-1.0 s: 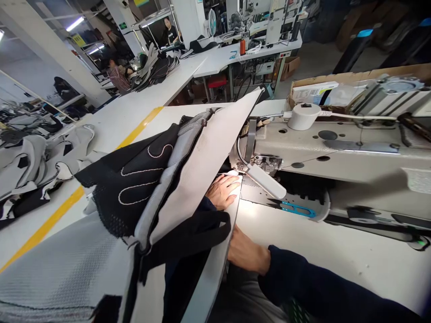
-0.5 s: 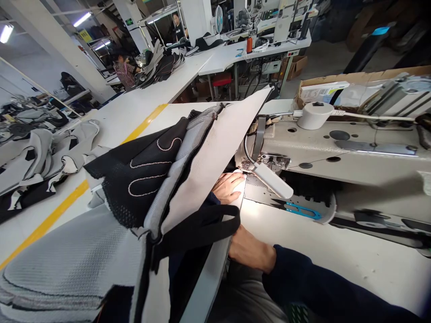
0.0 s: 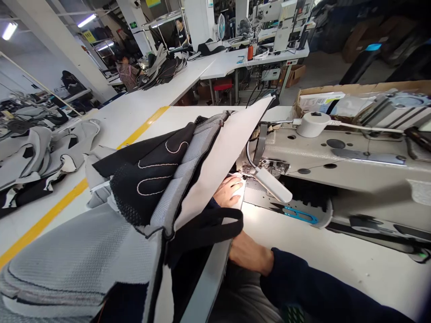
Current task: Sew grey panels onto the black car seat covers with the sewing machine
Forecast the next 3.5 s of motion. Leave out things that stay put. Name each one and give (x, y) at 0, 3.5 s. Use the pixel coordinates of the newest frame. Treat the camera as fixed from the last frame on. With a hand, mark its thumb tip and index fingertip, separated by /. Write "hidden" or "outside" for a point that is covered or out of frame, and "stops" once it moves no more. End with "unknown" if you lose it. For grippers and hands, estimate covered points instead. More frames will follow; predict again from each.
right hand: (230, 242)/(231, 252) (236, 203)/(233, 194)

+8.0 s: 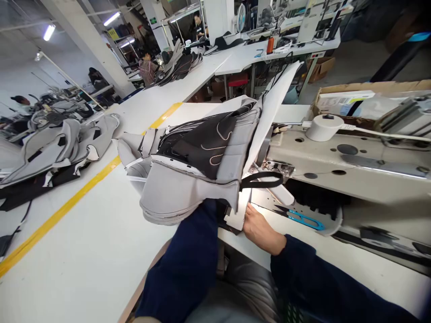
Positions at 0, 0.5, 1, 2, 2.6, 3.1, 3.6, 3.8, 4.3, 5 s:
black and grey car seat cover: (205, 161) (198, 166) (189, 170) (200, 151) (206, 144) stops

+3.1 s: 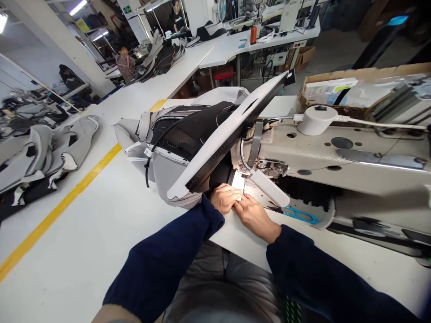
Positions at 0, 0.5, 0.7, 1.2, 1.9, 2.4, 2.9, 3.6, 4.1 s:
black and grey car seat cover: (192, 145) (193, 142) (194, 142) (191, 144) (191, 143) (194, 138) (195, 136) stops
left hand: (237, 198)/(243, 198) (240, 186)/(244, 188) (241, 188)/(245, 190) (237, 190)/(242, 191) (237, 188)/(243, 191) (239, 183)/(243, 185) (237, 181)/(240, 186) (236, 181)/(237, 185) (237, 177)/(240, 180)
right hand: (238, 206)/(235, 206) (239, 197)/(235, 196) (237, 201)/(234, 197) (249, 196)/(248, 200) (234, 209)/(232, 200) (239, 201)/(237, 195) (243, 186)/(237, 184) (245, 193)/(238, 192) (243, 193)/(238, 188)

